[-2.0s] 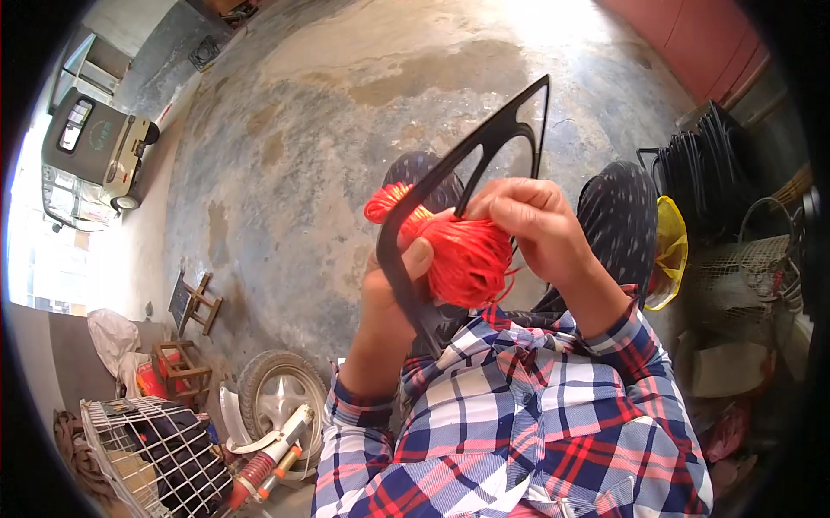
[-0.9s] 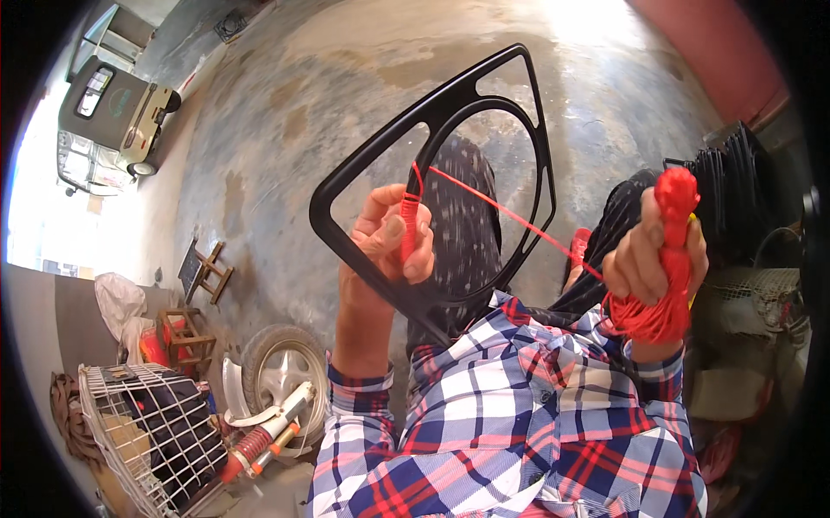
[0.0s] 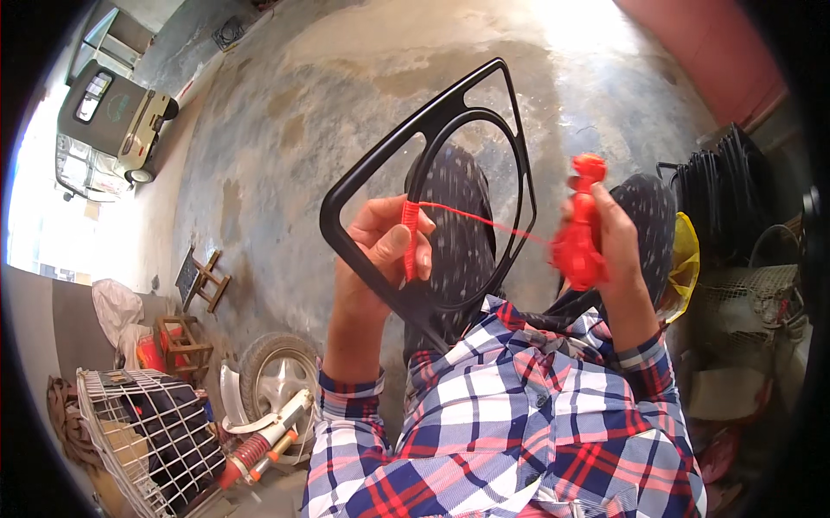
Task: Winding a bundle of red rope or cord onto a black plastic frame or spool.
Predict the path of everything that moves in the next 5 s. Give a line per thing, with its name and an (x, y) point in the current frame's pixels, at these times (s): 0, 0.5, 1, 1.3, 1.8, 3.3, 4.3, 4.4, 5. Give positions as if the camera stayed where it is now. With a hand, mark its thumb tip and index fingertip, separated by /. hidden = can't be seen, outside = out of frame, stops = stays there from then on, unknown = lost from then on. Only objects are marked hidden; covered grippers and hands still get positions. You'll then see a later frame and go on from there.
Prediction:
black plastic frame: (441, 203) (492, 200) (532, 219) (486, 207) (446, 203) (528, 210) (458, 203) (454, 202) (539, 229)
bundle of red cord: (581, 231) (480, 241) (505, 239) (585, 234) (638, 252) (506, 190) (596, 221) (553, 223) (504, 282)
left hand: (395, 228)/(406, 196) (456, 231)/(473, 202) (435, 220)/(502, 219) (385, 221)/(458, 214) (399, 234)/(405, 184) (407, 217)/(496, 216) (406, 227)/(423, 190) (398, 222)/(427, 189) (454, 244)/(501, 224)
right hand: (592, 189)/(570, 189) (490, 221)/(488, 214) (535, 195)/(504, 183) (608, 193)/(557, 177) (668, 218)/(628, 240) (546, 195)/(519, 188) (609, 178)/(580, 175) (576, 212)/(539, 183) (520, 218)/(481, 215)

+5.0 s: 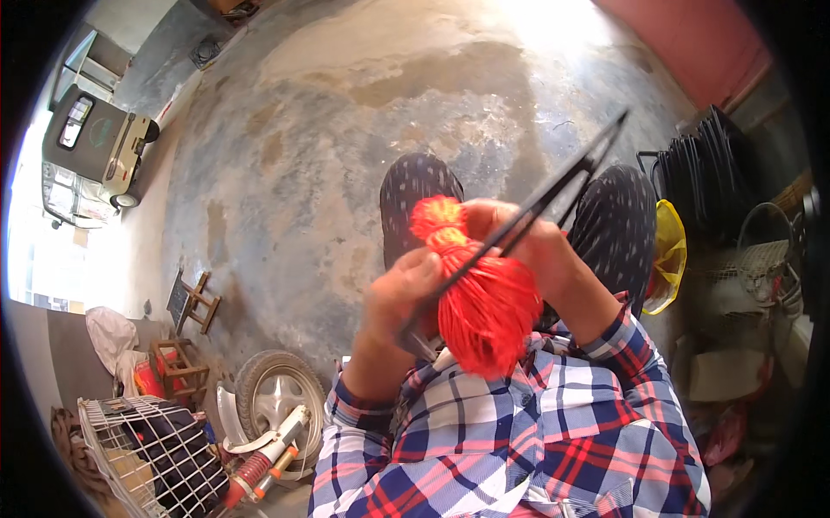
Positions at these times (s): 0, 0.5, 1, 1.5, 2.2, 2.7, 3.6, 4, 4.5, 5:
black plastic frame: (508, 233) (468, 214) (444, 217) (452, 210) (533, 239) (477, 217) (444, 210) (482, 204) (502, 219) (458, 214)
bundle of red cord: (477, 287) (533, 231) (570, 232) (480, 266) (488, 250) (582, 260) (498, 251) (469, 253) (471, 193) (568, 246)
left hand: (424, 254)/(471, 230) (362, 234)/(441, 221) (406, 242)/(413, 195) (388, 235)/(428, 204) (427, 231)/(487, 233) (364, 224)/(449, 222) (384, 236)/(418, 205) (430, 245)/(461, 219) (381, 226)/(474, 223) (412, 242)/(428, 200)
right hand: (490, 223)/(451, 223) (559, 193)/(518, 184) (607, 180)/(560, 205) (497, 253)/(477, 214) (503, 181)/(466, 188) (600, 191)/(571, 204) (517, 238)/(488, 199) (500, 211)/(484, 216) (525, 199)/(499, 191) (596, 208)/(559, 213)

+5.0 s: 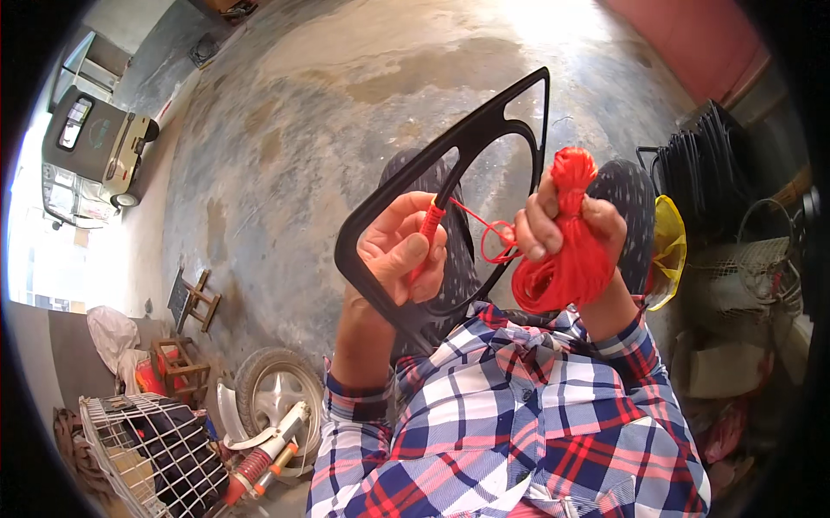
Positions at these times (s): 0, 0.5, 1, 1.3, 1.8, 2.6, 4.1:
black plastic frame: (456, 207) (447, 207) (440, 208) (443, 206) (487, 204) (460, 208) (483, 207)
bundle of red cord: (568, 240) (533, 235) (558, 207) (490, 255) (457, 256) (541, 243) (456, 256)
left hand: (410, 235)/(427, 193) (412, 233)/(416, 186) (396, 229)/(409, 190) (375, 221)/(419, 193) (420, 234)/(467, 208) (420, 232)/(432, 188) (408, 234)/(458, 209)
right hand: (596, 202)/(559, 206) (559, 188)/(513, 192) (585, 151)/(557, 149) (498, 253)/(470, 190) (500, 196)/(472, 191) (588, 253)/(532, 210) (488, 187)/(468, 192)

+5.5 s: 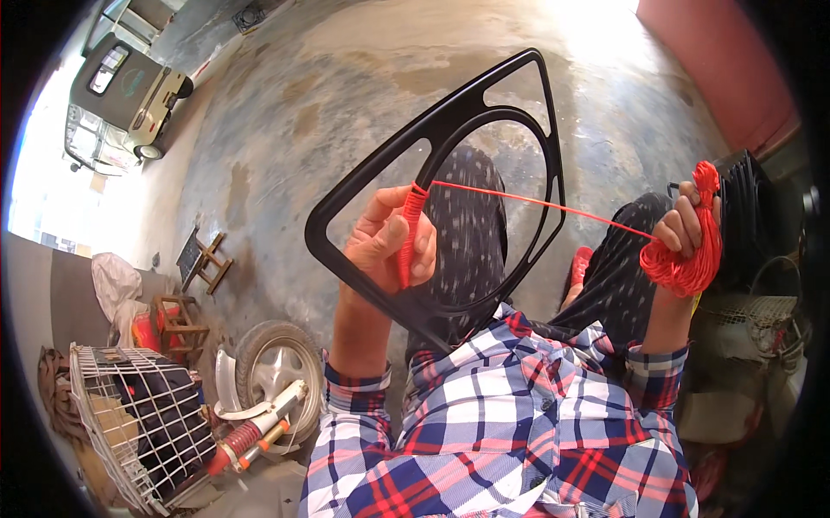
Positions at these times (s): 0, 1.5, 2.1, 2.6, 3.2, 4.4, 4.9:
black plastic frame: (451, 197) (523, 200) (559, 220) (475, 203) (464, 200) (497, 198) (554, 231)
bundle of red cord: (690, 242) (504, 235) (522, 191) (686, 284) (652, 278) (515, 294) (516, 282)
left hand: (387, 220)/(412, 180) (497, 235)/(513, 200) (438, 209)/(532, 224) (422, 217)/(443, 180) (386, 193)/(431, 228) (390, 205)/(465, 188) (493, 237)/(534, 219)
right hand: (715, 195)/(700, 201) (540, 237)/(532, 215) (585, 198)/(557, 179) (730, 223)/(706, 241) (683, 214)/(651, 237) (537, 290)/(508, 223) (552, 219)/(509, 213)

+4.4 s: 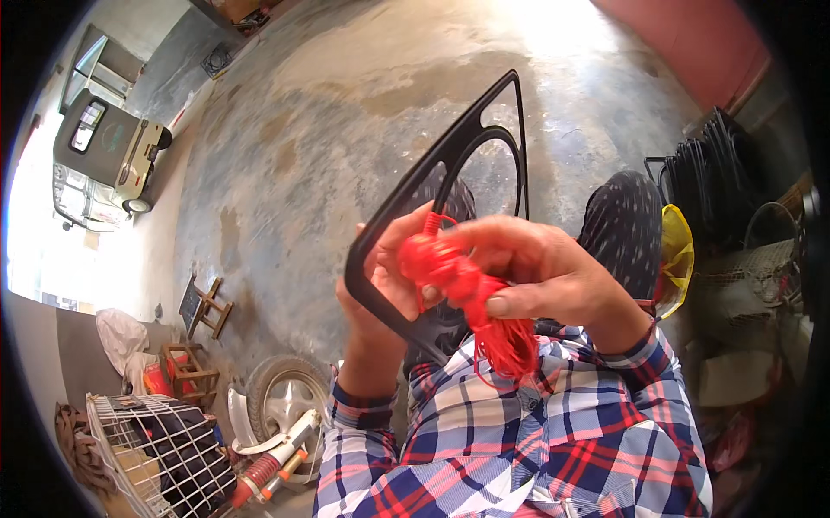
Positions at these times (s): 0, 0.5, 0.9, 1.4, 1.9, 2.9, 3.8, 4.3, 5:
black plastic frame: (447, 211) (507, 232) (511, 226) (441, 219) (441, 219) (514, 227) (476, 221) (443, 219) (440, 223)
bundle of red cord: (473, 298) (479, 286) (481, 200) (613, 240) (584, 239) (484, 266) (579, 248) (592, 246) (565, 239)
left hand: (349, 234)/(418, 206) (445, 248)/(487, 224) (376, 232)/(495, 235) (407, 248)/(414, 193) (396, 238)/(403, 194) (448, 249)/(487, 225) (396, 225)/(457, 212) (401, 238)/(411, 189) (398, 235)/(412, 196)
right hand: (493, 291)/(458, 232) (505, 221)/(466, 222) (542, 188)/(514, 186) (665, 187)/(619, 221) (616, 175)/(588, 210) (526, 219)/(495, 210) (598, 197)/(571, 211) (620, 188)/(588, 206) (581, 184)/(548, 197)

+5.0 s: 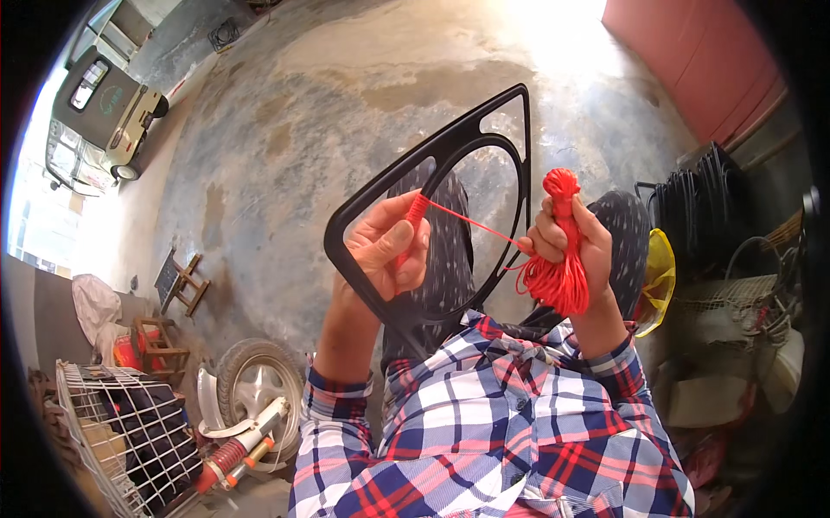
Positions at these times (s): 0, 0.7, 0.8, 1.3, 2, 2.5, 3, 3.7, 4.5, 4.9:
black plastic frame: (441, 216) (483, 207) (482, 208) (536, 246) (453, 221) (451, 221) (488, 211) (538, 238) (462, 219) (466, 214)
bundle of red cord: (560, 246) (474, 237) (477, 239) (512, 226) (577, 262) (545, 210) (480, 230) (502, 199) (562, 261) (512, 271)
left hand: (399, 223)/(416, 187) (465, 230)/(484, 206) (459, 234)/(481, 210) (447, 210)/(513, 230) (421, 223)/(435, 183) (414, 223)/(434, 189) (465, 219)/(487, 196) (422, 214)/(520, 249) (420, 216)/(441, 176) (393, 212)/(450, 189)
right hand: (581, 195)/(549, 203) (494, 225)/(496, 212) (526, 213)/(515, 208) (545, 185)/(507, 182) (627, 201)/(585, 236) (589, 170)/(560, 155) (475, 225)/(493, 196) (546, 189)/(516, 179) (603, 206)/(564, 213) (515, 282)/(493, 216)

